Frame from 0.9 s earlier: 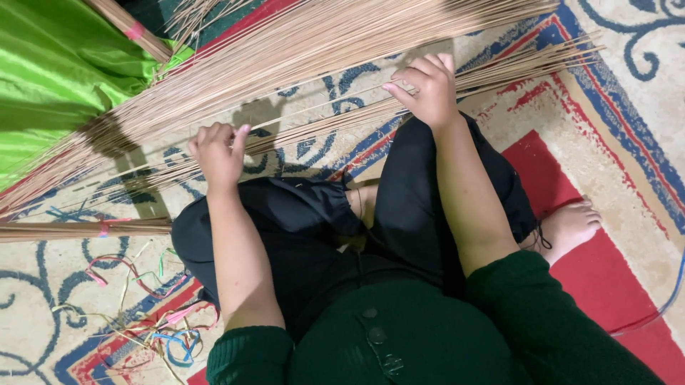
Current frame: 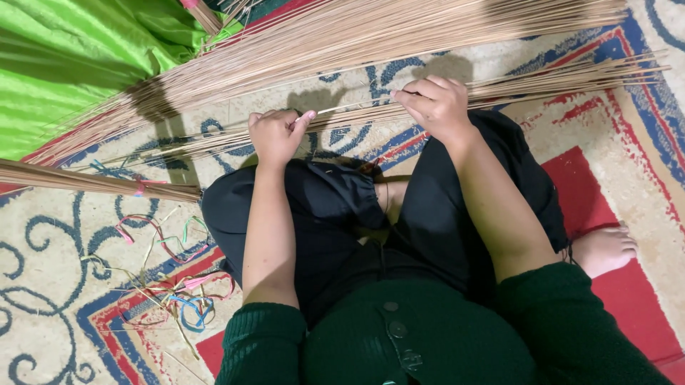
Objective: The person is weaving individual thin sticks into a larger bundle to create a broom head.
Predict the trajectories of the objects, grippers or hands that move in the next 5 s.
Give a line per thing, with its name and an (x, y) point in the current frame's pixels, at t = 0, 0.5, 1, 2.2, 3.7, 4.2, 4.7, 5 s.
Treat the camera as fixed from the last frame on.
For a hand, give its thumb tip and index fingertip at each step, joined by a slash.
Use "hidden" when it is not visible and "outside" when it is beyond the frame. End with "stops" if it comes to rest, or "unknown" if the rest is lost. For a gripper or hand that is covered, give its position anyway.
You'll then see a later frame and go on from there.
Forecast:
left hand: (313, 117)/(290, 133) (310, 109)/(305, 112) (300, 109)/(300, 112) (298, 110)/(294, 114) (300, 109)/(295, 107) (316, 112)/(311, 112) (322, 120)/(315, 116) (327, 118)/(320, 119)
right hand: (399, 91)/(398, 97) (418, 79)/(415, 78) (415, 85)/(417, 83) (415, 99)/(415, 98) (409, 102)/(406, 95) (404, 100)/(398, 99) (409, 99)/(408, 94) (400, 103)/(396, 96)

